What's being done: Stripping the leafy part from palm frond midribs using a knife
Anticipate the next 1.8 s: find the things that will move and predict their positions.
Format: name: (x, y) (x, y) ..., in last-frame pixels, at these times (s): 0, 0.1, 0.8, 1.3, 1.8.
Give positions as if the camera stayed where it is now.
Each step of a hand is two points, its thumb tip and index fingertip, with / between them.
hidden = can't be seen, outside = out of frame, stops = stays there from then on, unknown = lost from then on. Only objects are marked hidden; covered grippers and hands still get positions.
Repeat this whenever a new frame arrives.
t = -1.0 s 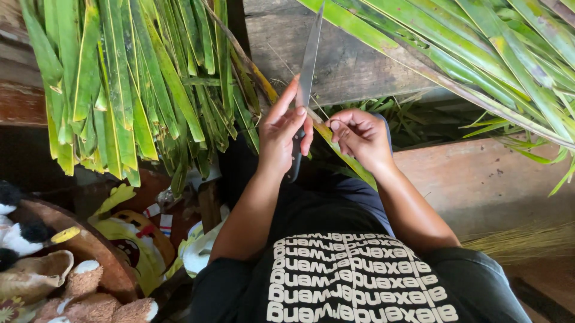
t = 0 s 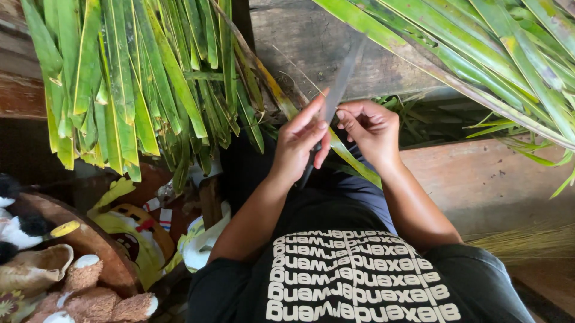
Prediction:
long knife with black handle: (330, 108) (319, 103) (331, 108) (318, 101) (318, 97)
left hand: (324, 125)/(321, 89) (318, 119)/(313, 83) (327, 124)/(321, 83) (314, 119)/(313, 84) (314, 113)/(312, 79)

